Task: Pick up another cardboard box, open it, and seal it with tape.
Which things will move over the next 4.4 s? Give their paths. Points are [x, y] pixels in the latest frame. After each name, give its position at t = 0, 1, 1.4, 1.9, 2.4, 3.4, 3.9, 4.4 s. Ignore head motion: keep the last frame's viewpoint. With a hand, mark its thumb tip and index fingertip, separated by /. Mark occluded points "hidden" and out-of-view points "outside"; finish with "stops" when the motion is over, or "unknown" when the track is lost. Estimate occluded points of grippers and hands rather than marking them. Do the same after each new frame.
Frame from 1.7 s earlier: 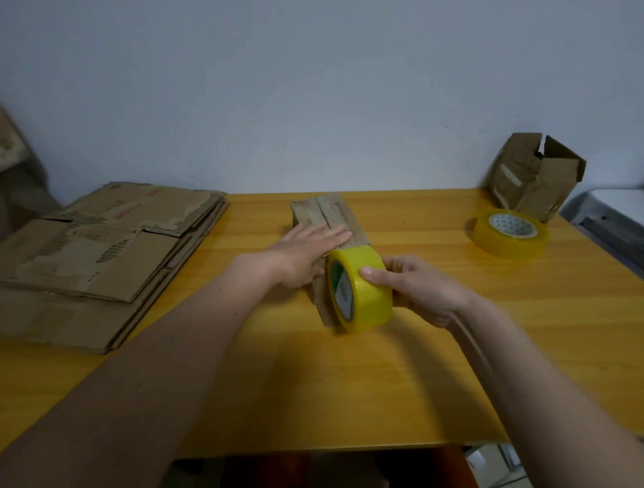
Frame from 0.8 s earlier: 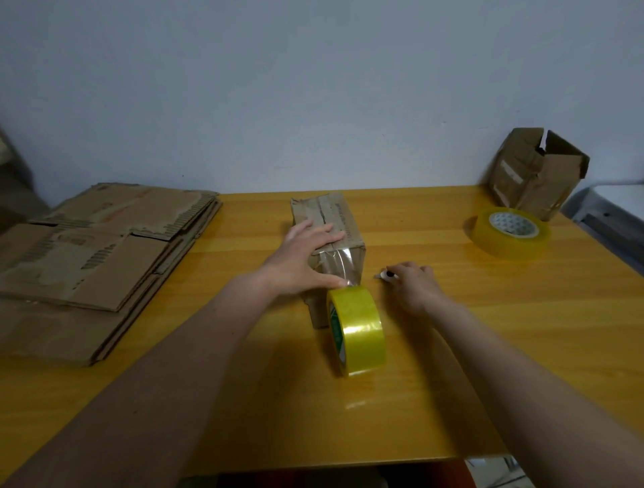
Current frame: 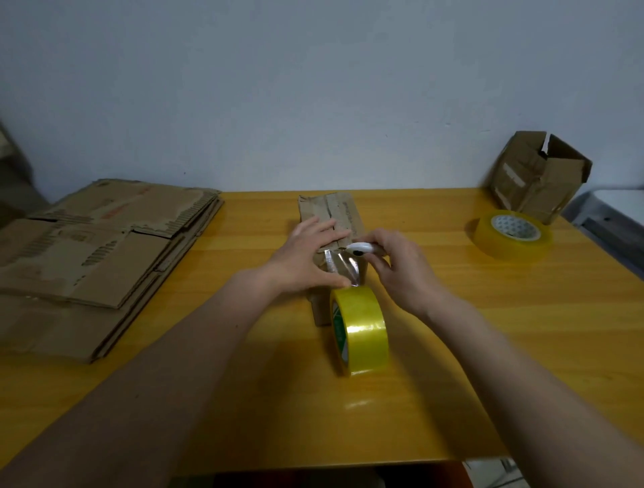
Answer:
small brown cardboard box with blue writing: [333, 248] [332, 246] [337, 246] [340, 246] [341, 246] [338, 244] [336, 247] [340, 266]
yellow tape roll with green and white core: [359, 330] [357, 322] [360, 328] [359, 326] [359, 327] [357, 324] [357, 327] [242, 279]
small white oval box cutter: [361, 248] [355, 253] [354, 252] [388, 268] [401, 306] stops
left hand: [350, 284]/[348, 226] [339, 276]/[312, 230] [342, 280]/[315, 230] [344, 281]/[314, 228] [345, 280]/[317, 228] [336, 283]/[303, 230] [325, 281]/[295, 240] [221, 226]/[244, 217]
right hand: [365, 252]/[354, 243] [364, 257]/[351, 250] [363, 254]/[350, 247] [396, 265]/[381, 257] [343, 245]/[338, 220] [323, 247]/[333, 232] [333, 251]/[330, 230] [364, 269]/[335, 252]

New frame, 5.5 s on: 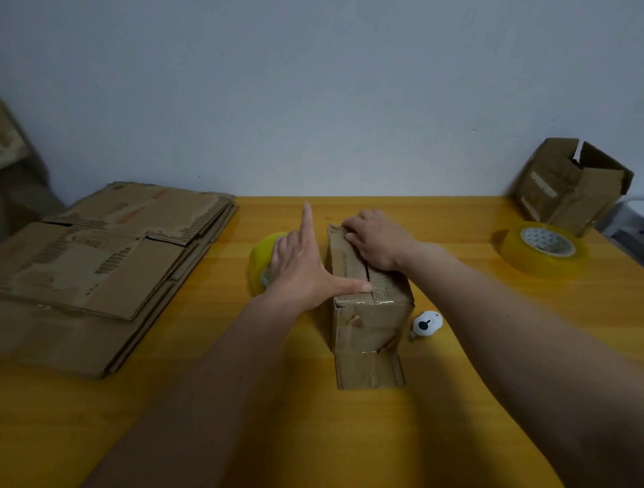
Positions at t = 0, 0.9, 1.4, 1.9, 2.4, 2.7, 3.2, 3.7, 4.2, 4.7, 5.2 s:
small brown cardboard box with blue writing: [369, 297] [359, 306] [369, 325] [369, 325] [369, 325] [369, 325] [369, 325] [369, 325] [369, 325] [369, 325] [359, 310]
yellow tape roll with green and white core: [276, 265] [267, 275] [234, 265] [389, 233] [426, 240] [421, 253] [430, 251] [472, 299] [469, 327] [446, 334] [409, 345]
left hand: [372, 283]/[302, 199] [356, 284]/[276, 200] [228, 215]/[98, 128] [281, 210]/[199, 114] [330, 228]/[311, 208] [332, 256]/[336, 247] [329, 254]/[328, 271] [321, 274]/[324, 298] [313, 276]/[313, 300] [317, 283]/[320, 307] [347, 271]/[333, 287]
right hand: [345, 232]/[344, 222] [351, 250]/[352, 222] [295, 315]/[312, 209] [413, 255]/[431, 221] [451, 258]/[469, 223] [453, 273]/[460, 230] [456, 256]/[497, 202] [503, 307]/[513, 257] [509, 325]/[476, 269] [479, 328]/[447, 278] [431, 331]/[408, 281]

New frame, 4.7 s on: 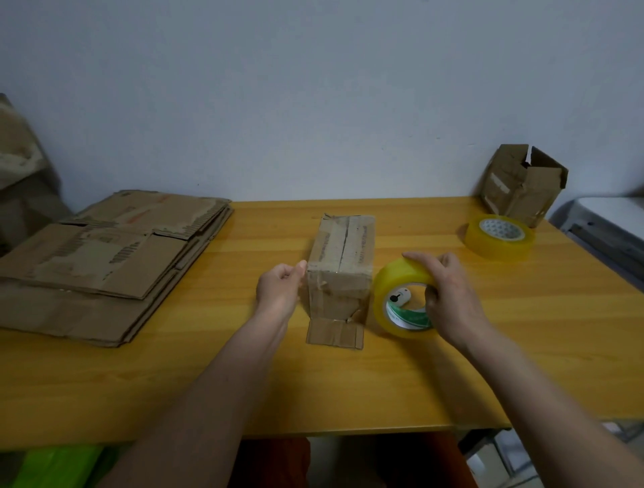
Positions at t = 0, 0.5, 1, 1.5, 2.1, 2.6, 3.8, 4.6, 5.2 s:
small brown cardboard box with blue writing: [341, 275] [331, 270] [348, 259] [358, 257] [358, 257] [367, 257] [364, 252] stops
yellow tape roll with green and white core: [408, 297] [377, 305] [347, 322] [335, 327] [327, 321] stops
small white oval box cutter: [399, 297] [399, 297] hidden hidden [401, 311] [345, 248] [338, 247] [345, 229] [339, 257]
left hand: [301, 260]/[304, 279] [323, 244]/[314, 262] [344, 274]/[320, 238] [340, 277]/[329, 234] [336, 277]/[328, 232] [339, 275]/[321, 214] [329, 277]/[302, 253] [331, 275]/[323, 240] [330, 274]/[320, 237]
right hand: [433, 290]/[406, 250] [393, 293]/[374, 253] [354, 307]/[346, 296] [357, 294]/[355, 313] [398, 311]/[394, 297] [340, 252]/[336, 250] [330, 253]/[323, 243] [345, 235]/[344, 229] [344, 258]/[332, 250]

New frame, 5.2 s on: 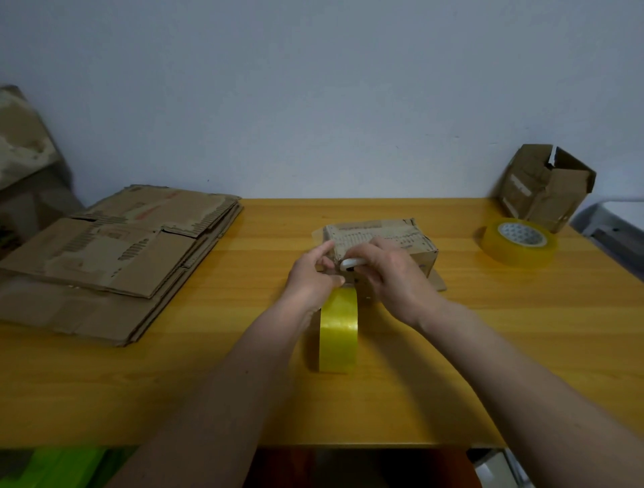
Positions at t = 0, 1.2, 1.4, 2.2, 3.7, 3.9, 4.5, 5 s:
small brown cardboard box with blue writing: [379, 259] [382, 256] [383, 256] [367, 260] [357, 259] [353, 258] stops
yellow tape roll with green and white core: [338, 329] [336, 329] [341, 332] [268, 263] [282, 249] [282, 249] [286, 247] [288, 245]
small white oval box cutter: [353, 264] [387, 324] stops
left hand: [342, 278]/[333, 239] [345, 280]/[295, 239] [340, 284]/[297, 247] [280, 236]/[262, 203] [285, 272]/[330, 249] [286, 271]/[336, 250] [328, 266]/[335, 247] [329, 265]/[332, 245]
right hand: [358, 264]/[345, 254] [337, 260]/[323, 242] [341, 259]/[325, 242] [334, 260]/[332, 233] [305, 264]/[345, 241] [320, 269]/[337, 241] [385, 261]/[370, 242] [375, 274]/[369, 243]

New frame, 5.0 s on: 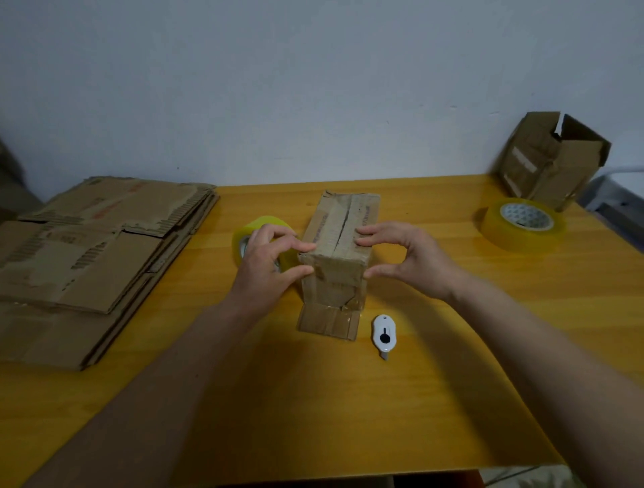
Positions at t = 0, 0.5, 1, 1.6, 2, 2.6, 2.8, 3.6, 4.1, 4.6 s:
small brown cardboard box with blue writing: [338, 256] [340, 254] [331, 251] [316, 262] [330, 274] [322, 288] [315, 288] [321, 302] stops
yellow tape roll with green and white core: [263, 247] [264, 247] [252, 253] [205, 351] [241, 385] [246, 372] [287, 362] [370, 331] [396, 339] [433, 292]
small white oval box cutter: [384, 333] [384, 333] [398, 331] [424, 320] [440, 313] stops
left hand: [311, 267]/[314, 243] [323, 264]/[314, 245] [302, 255]/[270, 191] [200, 244]/[192, 221] [270, 269]/[279, 258] [264, 259]/[277, 247] [254, 250]/[263, 232] [322, 326]/[320, 307] [321, 323]/[327, 320] [292, 303]/[294, 304]
right hand: [363, 276]/[356, 240] [348, 273]/[356, 242] [381, 326]/[393, 275] [285, 242]/[295, 224] [329, 241]/[344, 223] [319, 305]/[323, 246] [307, 279]/[317, 234] [394, 368]/[392, 330] [399, 333]/[456, 274] [466, 310]/[463, 251]

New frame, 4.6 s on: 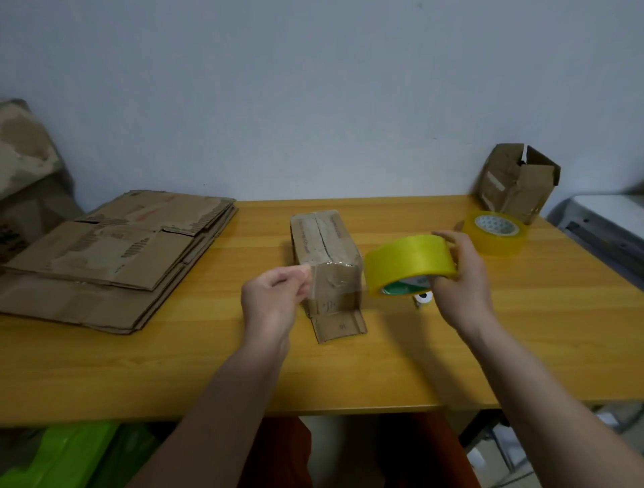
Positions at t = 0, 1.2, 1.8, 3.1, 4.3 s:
small brown cardboard box with blue writing: [328, 267] [326, 264] [325, 249] [359, 240] [359, 238]
yellow tape roll with green and white core: [410, 266] [389, 275] [356, 289] [315, 309] [334, 310]
small white oval box cutter: [424, 298] hidden hidden [389, 264] [340, 227]
left hand: [304, 269]/[305, 270] [292, 261]/[304, 276] [325, 241]/[296, 225] [339, 271]/[331, 217] [330, 266]/[329, 240]
right hand: [434, 279]/[430, 234] [409, 271]/[400, 245] [355, 293]/[360, 265] [388, 273]/[389, 271] [339, 231]/[343, 224]

